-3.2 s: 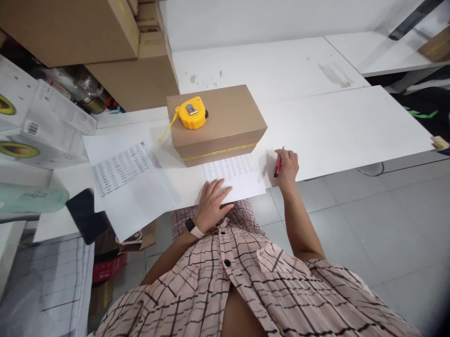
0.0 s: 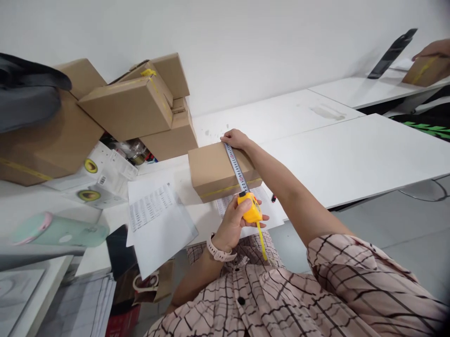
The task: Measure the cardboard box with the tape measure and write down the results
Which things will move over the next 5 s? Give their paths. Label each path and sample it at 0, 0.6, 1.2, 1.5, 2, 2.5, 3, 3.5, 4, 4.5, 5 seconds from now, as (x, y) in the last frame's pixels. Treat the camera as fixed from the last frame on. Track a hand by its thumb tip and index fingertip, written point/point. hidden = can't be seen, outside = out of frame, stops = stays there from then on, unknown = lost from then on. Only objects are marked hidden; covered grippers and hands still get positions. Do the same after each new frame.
yellow tape measure: (250, 208) (247, 208) (194, 194) (189, 176) (247, 216) (254, 217) (252, 216) (248, 218) (242, 218) (229, 235) (228, 243)
cardboard box with yellow tape: (221, 170) (221, 170) (229, 166) (227, 158) (222, 160) (220, 158) (220, 156) (220, 157) (218, 158) (219, 168) (227, 174)
left hand: (252, 199)/(253, 198) (251, 201)/(251, 199) (200, 191)/(192, 184) (198, 175)/(187, 167) (258, 216)/(249, 207) (267, 220)/(255, 210) (262, 219)/(251, 206) (255, 223)/(245, 207) (254, 225)/(242, 209) (241, 243)/(228, 219) (238, 253)/(228, 227)
right hand: (220, 139)/(227, 144) (219, 134)/(225, 140) (255, 151)/(254, 142) (245, 127)/(243, 133) (239, 125)/(237, 136) (228, 127)/(235, 133) (226, 126)/(234, 132) (228, 126)/(237, 131) (228, 128)/(236, 133) (234, 136)/(239, 141) (258, 182)/(255, 171)

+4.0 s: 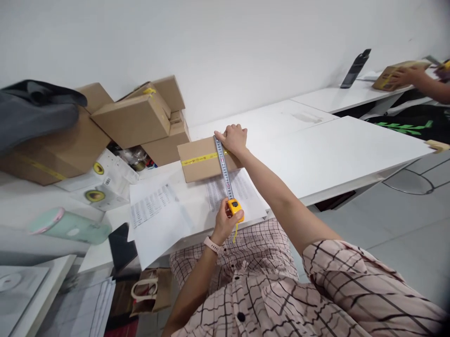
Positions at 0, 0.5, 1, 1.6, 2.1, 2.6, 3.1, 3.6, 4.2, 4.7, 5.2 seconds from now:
yellow tape measure: (234, 210) (222, 223) (222, 232) (232, 227) (207, 163) (209, 160) (210, 154) stops
cardboard box with yellow tape: (210, 157) (211, 166) (217, 169) (222, 158) stops
red and black pen: (261, 186) (261, 186) (261, 186) (261, 186) (268, 178) (269, 193) (246, 205) (265, 201) (256, 187) stops
left hand: (243, 211)/(233, 200) (230, 225)/(220, 208) (230, 238)/(221, 217) (239, 236)/(227, 206) (221, 178)/(214, 157) (226, 178)/(215, 155) (228, 170)/(217, 150) (247, 212)/(244, 200) (246, 216)/(247, 201) stops
right hand: (216, 130)/(224, 135) (221, 136)/(227, 141) (241, 171)/(239, 164) (245, 208)/(243, 213) (265, 182)/(267, 177) (264, 196)/(266, 191) (246, 207)/(241, 204) (260, 195)/(257, 196) (241, 186)/(245, 189) stops

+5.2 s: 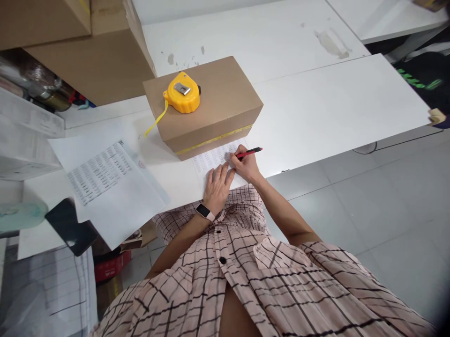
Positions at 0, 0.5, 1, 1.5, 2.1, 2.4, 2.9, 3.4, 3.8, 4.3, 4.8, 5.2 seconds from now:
yellow tape measure: (184, 94) (184, 94) (184, 94) (184, 94) (184, 94) (184, 94) (184, 94) (184, 94) (185, 110) (199, 143) (104, 132) (133, 124)
red and black pen: (246, 153) (247, 152) (247, 152) (248, 152) (248, 153) (247, 153) (264, 167) (301, 193) stops
left hand: (227, 185)/(233, 169) (227, 186)/(233, 169) (227, 186)/(233, 169) (226, 186)/(233, 169) (227, 186)/(233, 169) (227, 186)/(233, 169) (225, 188)/(231, 172) (231, 188)/(231, 176) (200, 126)/(177, 88) (199, 147)/(195, 123) (84, 123)/(100, 122) (113, 116)/(126, 118)
right hand: (230, 154)/(237, 159) (230, 154)/(237, 159) (231, 154)/(238, 159) (232, 153)/(238, 158) (233, 153)/(239, 158) (233, 154)/(239, 158) (250, 146)/(251, 149) (274, 150)/(267, 138) (282, 145)/(279, 136) (251, 118)/(237, 124) (254, 83)/(260, 86) (246, 85)/(254, 100)

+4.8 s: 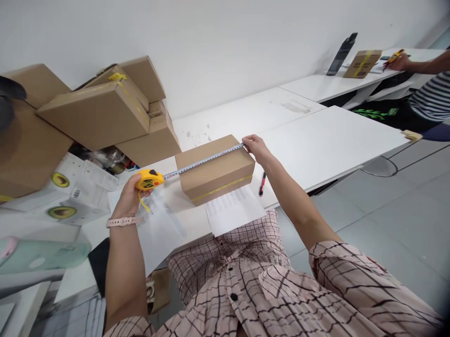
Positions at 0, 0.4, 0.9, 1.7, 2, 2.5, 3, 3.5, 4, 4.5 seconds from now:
yellow tape measure: (149, 181) (166, 175) (166, 170) (158, 173) (158, 173) (173, 195) (224, 200) (216, 209) (165, 196) (207, 194)
cardboard box with yellow tape: (215, 170) (215, 170) (215, 170) (215, 170) (215, 170) (215, 170) (215, 170) (215, 170) (202, 171) (200, 158)
left hand: (144, 175)/(150, 174) (159, 170)/(164, 171) (160, 164)/(165, 165) (152, 168)/(158, 169) (152, 168)/(158, 171) (176, 200)/(176, 181) (218, 194)/(225, 191) (216, 208)/(213, 195) (169, 193)/(162, 185) (214, 198)/(201, 184)
right hand: (242, 141)/(246, 142) (237, 142)/(244, 149) (238, 143)/(247, 150) (231, 146)/(232, 150) (230, 147)/(236, 151) (227, 133)/(232, 138) (202, 142)/(208, 145) (213, 125)/(214, 133) (227, 145)/(229, 149) (211, 123)/(213, 135)

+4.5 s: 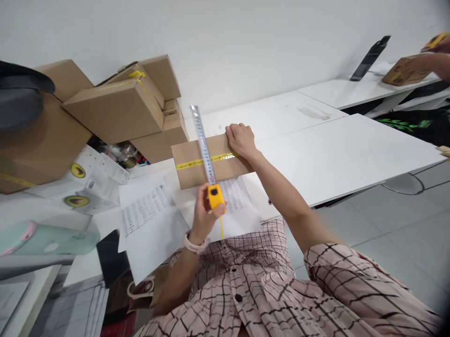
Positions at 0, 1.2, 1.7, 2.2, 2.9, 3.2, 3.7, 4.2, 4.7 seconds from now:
yellow tape measure: (215, 197) (232, 217) (221, 235) (232, 259) (192, 192) (197, 170) (213, 164) (217, 158) (217, 160)
cardboard box with yellow tape: (212, 160) (211, 162) (215, 176) (230, 159) stops
red and black pen: (270, 201) (270, 201) (270, 201) (270, 201) (270, 201) (270, 201) (270, 201) (274, 187) (290, 190)
left hand: (224, 203)/(211, 186) (241, 228)/(227, 206) (230, 245)/(215, 222) (238, 274)/(234, 239) (205, 208)/(192, 185) (209, 184)/(205, 165) (228, 178)/(222, 157) (237, 182)/(230, 162) (255, 232)/(251, 210)
right hand: (225, 125)/(226, 137) (219, 129)/(225, 135) (225, 176)/(232, 170) (278, 178)/(265, 181) (237, 236)/(237, 215) (241, 232)/(233, 214) (249, 226)/(243, 212) (271, 189)/(278, 184) (284, 192)/(284, 187)

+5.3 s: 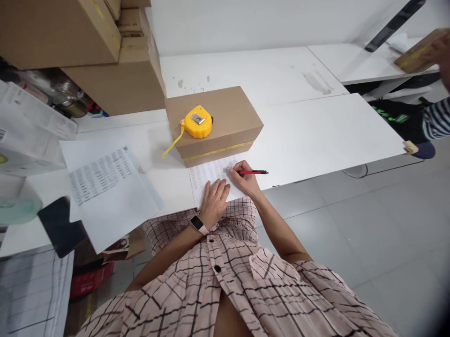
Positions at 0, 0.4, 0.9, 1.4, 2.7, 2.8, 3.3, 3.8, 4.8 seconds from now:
red and black pen: (252, 172) (249, 170) (246, 171) (247, 170) (250, 172) (249, 172) (251, 171) (250, 171) (263, 168)
right hand: (229, 169)/(235, 172) (230, 170)/(238, 176) (230, 171)/(238, 177) (231, 171)/(239, 176) (234, 172)/(240, 176) (234, 172)/(240, 176) (235, 172)/(241, 176) (235, 172)/(241, 176) (258, 163)/(257, 159)

